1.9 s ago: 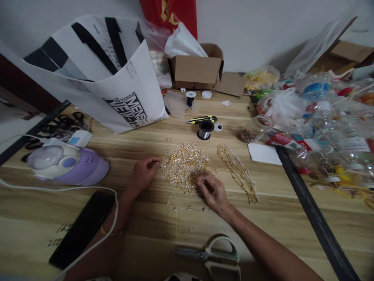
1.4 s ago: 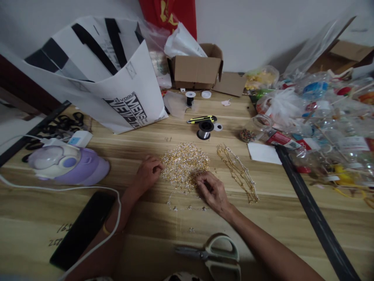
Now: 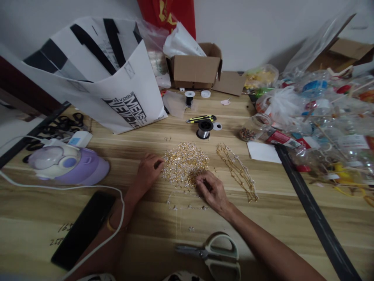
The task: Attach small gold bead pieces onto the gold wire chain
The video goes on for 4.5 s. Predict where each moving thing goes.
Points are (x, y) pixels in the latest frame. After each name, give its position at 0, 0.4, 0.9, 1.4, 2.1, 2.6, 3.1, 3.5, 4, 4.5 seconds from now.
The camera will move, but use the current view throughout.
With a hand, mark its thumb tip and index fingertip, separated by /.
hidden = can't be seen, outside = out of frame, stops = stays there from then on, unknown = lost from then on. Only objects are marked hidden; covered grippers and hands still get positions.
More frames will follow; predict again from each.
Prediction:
gold wire chain with beads: (196, 205) (196, 205) (196, 205) (196, 205) (198, 206) (208, 204) (208, 206) (209, 205) (210, 206) (207, 205)
small gold bead piece: hidden hidden hidden hidden (169, 166) hidden hidden hidden hidden (200, 185)
left hand: (163, 162)/(164, 164) (162, 165)/(164, 167) (164, 167)/(166, 170) (165, 167)/(165, 171) (170, 167)/(169, 169) (205, 202)/(204, 207) (200, 206)/(203, 212) (202, 197)/(202, 201) (202, 196)/(203, 200) (199, 187)/(200, 187)
right hand: (199, 181)/(197, 185) (199, 182)/(197, 184) (199, 181)/(197, 184) (199, 182)/(197, 185) (201, 181)/(199, 184) (207, 174)/(205, 177) (206, 176)/(205, 179) stops

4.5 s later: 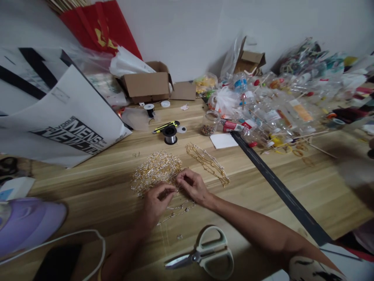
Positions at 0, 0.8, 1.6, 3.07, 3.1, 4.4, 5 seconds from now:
small gold bead piece: (175, 189) (172, 182) (169, 179) (172, 181) stops
left hand: (174, 191)/(176, 191) (174, 184)/(170, 181) (170, 180)/(169, 181) (172, 184)/(169, 181) stops

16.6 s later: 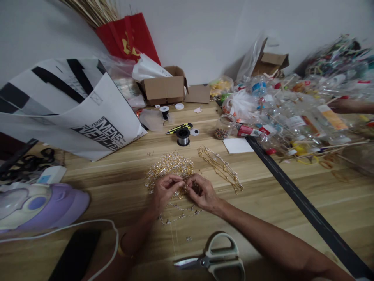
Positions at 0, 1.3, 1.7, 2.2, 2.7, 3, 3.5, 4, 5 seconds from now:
left hand: (184, 183)/(182, 181) (194, 199)/(192, 202) (194, 203)/(191, 205) (190, 188)/(189, 192) (186, 182)/(184, 183) stops
right hand: (188, 188)/(188, 188) (192, 179)/(192, 182) (192, 179)/(192, 182) (191, 180)/(191, 183) (196, 174)/(197, 178) (200, 170)/(201, 175) (194, 179)/(195, 182) (192, 185)/(192, 188) (191, 186)/(190, 188)

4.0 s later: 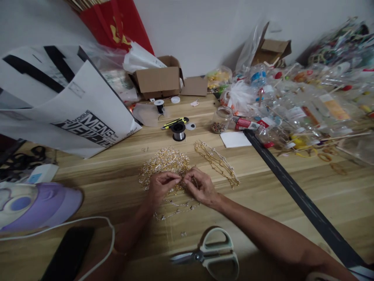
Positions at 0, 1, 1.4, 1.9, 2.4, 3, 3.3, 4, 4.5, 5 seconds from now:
right hand: (186, 181)/(185, 184) (185, 182)/(184, 184) (185, 183)/(184, 185) (184, 183)/(183, 185) (184, 182)/(183, 184) (183, 181)/(183, 183) (183, 182)/(183, 184) (184, 182)/(185, 184) (195, 166)/(193, 175) (181, 183)/(182, 182)

